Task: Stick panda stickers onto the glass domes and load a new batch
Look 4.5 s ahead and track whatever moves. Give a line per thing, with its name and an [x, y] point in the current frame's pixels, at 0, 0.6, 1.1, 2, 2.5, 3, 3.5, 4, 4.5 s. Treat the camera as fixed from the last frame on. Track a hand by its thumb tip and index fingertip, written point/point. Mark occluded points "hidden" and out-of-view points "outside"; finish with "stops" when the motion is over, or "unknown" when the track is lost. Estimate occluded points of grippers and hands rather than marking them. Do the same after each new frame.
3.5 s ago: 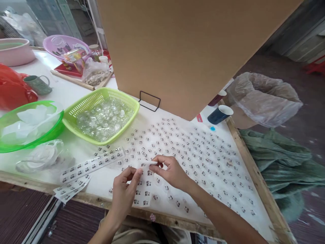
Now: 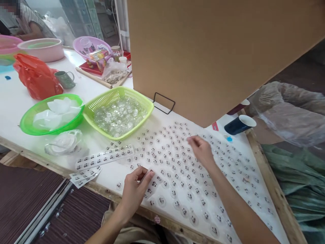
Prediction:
panda sticker: hidden [160, 173] [162, 164] [196, 129] [193, 130] [193, 125] [193, 126] hidden hidden
right hand: [190, 140]/[190, 143] [162, 175]/[161, 179] [163, 165]/[165, 157] [197, 128]/[204, 123] [194, 129]/[197, 123] [195, 125]/[193, 126] [190, 126]/[190, 126] [157, 173]/[156, 168] [157, 171]/[157, 169]

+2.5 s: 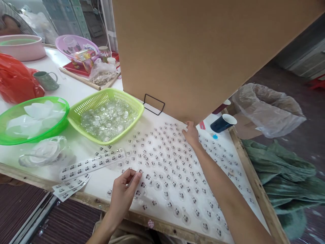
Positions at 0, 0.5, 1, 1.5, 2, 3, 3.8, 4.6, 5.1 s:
small panda sticker sheet: [140, 187] [140, 187] [139, 187] [141, 189] [141, 191] [133, 181] [131, 183] [93, 188] [95, 185]
panda sticker: hidden hidden hidden [142, 172] [147, 175] [189, 129] hidden hidden hidden
left hand: [141, 174]/[139, 182] [139, 174]/[136, 183] [139, 173]/[135, 183] [141, 174]/[135, 188] [141, 175]/[141, 180] [132, 169]/[131, 176] [128, 173]/[125, 177] [85, 179]/[85, 184] [87, 177]/[88, 183]
right hand: [183, 130]/[186, 123] [184, 126]/[183, 126] [179, 127]/[180, 126] [147, 177]/[147, 172] [148, 175]/[148, 173] [190, 128]/[189, 129] [145, 158]/[142, 150] [120, 182]/[115, 168] [115, 200]/[109, 191]

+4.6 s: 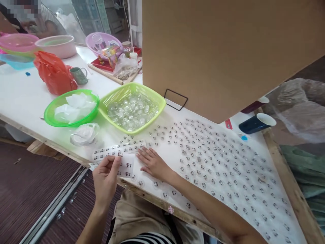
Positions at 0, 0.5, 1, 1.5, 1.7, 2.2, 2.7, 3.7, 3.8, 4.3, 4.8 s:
small panda sticker sheet: [125, 166] [127, 164] [124, 159] [122, 163] [120, 162] [119, 164] [120, 164] [119, 165] stops
left hand: [120, 158]/[119, 163] [121, 156]/[121, 162] [119, 152]/[120, 158] [116, 154]/[118, 162] [115, 154]/[117, 162] [115, 155]/[116, 162] [116, 155]/[118, 162] [114, 156]/[116, 163] stops
right hand: [142, 168]/[138, 155] [139, 182]/[133, 173] [169, 155]/[164, 151] [139, 122]/[137, 116] [138, 117]/[137, 116] [137, 106]/[137, 109] [138, 111]/[138, 109] [139, 117]/[136, 116] [138, 136]/[136, 135] [151, 161]/[147, 159] [144, 166]/[140, 163]

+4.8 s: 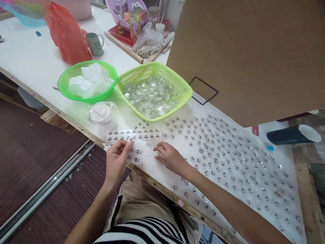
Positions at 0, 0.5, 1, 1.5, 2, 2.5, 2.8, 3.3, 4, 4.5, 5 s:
small panda sticker sheet: [136, 152] [138, 152] [138, 154] [137, 152] [136, 151] [130, 147] [128, 144] [132, 160] [144, 169] [147, 166] [150, 166]
clear glass dome: hidden hidden hidden hidden hidden [154, 101] [156, 98] [162, 126] [167, 150] [175, 165] [170, 164]
left hand: [132, 143]/[131, 148] [133, 143]/[132, 147] [135, 143]/[135, 149] [133, 142]/[133, 148] [133, 141]/[133, 147] [126, 138]/[127, 145] [123, 134]/[124, 141] [127, 150]/[128, 156] [142, 157]/[141, 162] [144, 155]/[144, 160] [148, 156]/[146, 161]
right hand: [158, 156]/[154, 152] [162, 155]/[163, 157] [158, 170]/[156, 172] [158, 169]/[156, 172] [164, 133]/[163, 135] [155, 106]/[152, 101] [155, 102]/[154, 96] [161, 130]/[162, 123] [167, 153]/[168, 149] [177, 166]/[177, 166] [175, 156]/[173, 154]

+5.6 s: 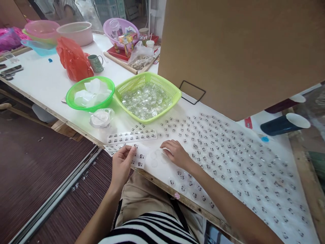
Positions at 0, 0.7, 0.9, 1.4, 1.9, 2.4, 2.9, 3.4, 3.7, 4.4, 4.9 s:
small panda sticker sheet: [139, 157] [142, 159] [148, 161] [144, 157] [123, 174] [126, 176] [136, 172] [139, 171] [138, 169] stops
panda sticker: hidden hidden hidden hidden [127, 168] [130, 168] [140, 156] [161, 146] [161, 150] [159, 149] [163, 149]
panda sticker: hidden hidden hidden hidden [124, 181] [130, 179] [139, 175] [141, 170] [141, 169] stops
left hand: [136, 149]/[136, 154] [140, 151]/[140, 156] [146, 152]/[144, 160] [147, 153]/[145, 159] [120, 170]/[122, 167] [124, 170]/[121, 180] [135, 167]/[130, 179] [140, 166]/[135, 177] [139, 164]/[135, 174] [136, 162]/[132, 172] [137, 163]/[133, 173]
right hand: [165, 150]/[160, 150] [159, 145]/[157, 143] [148, 150]/[149, 150] [159, 145]/[162, 138] [129, 165]/[130, 148] [132, 167]/[133, 152] [143, 161]/[148, 143] [162, 145]/[172, 128] [162, 148]/[169, 132] [160, 150]/[156, 135] [164, 147]/[166, 133]

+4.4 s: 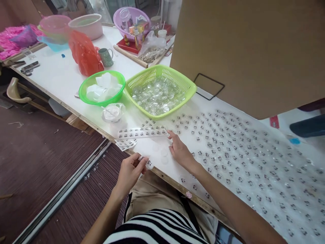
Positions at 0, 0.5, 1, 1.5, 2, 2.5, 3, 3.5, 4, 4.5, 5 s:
small panda sticker sheet: [147, 163] [148, 164] [150, 163] [150, 164] [149, 164] [148, 164] [150, 166] [155, 168] [157, 164] [142, 166] [95, 77]
panda sticker: hidden hidden [177, 155] [171, 157] [165, 158] [164, 159] hidden hidden hidden hidden [167, 159]
panda sticker: [149, 163] [150, 163] [153, 162] [153, 163] [151, 163] [151, 163] [153, 163] [159, 163] [164, 162] [161, 154] [169, 148]
left hand: [148, 158]/[143, 167] [149, 158]/[144, 168] [151, 157]/[146, 167] [151, 158]/[146, 167] [149, 158]/[145, 167] [149, 158]/[145, 167] [150, 159]/[146, 168] [158, 159]/[154, 168] [156, 157]/[152, 167] [141, 158]/[139, 167] [93, 71]/[91, 82]
right hand: [171, 146]/[167, 131] [175, 144]/[179, 130] [179, 153]/[180, 145] [177, 155]/[174, 145] [167, 157]/[166, 159] [166, 158]/[166, 161] [163, 157]/[164, 153] [159, 162]/[163, 170] [166, 161]/[167, 164] [166, 153]/[171, 142] [173, 147]/[179, 138]

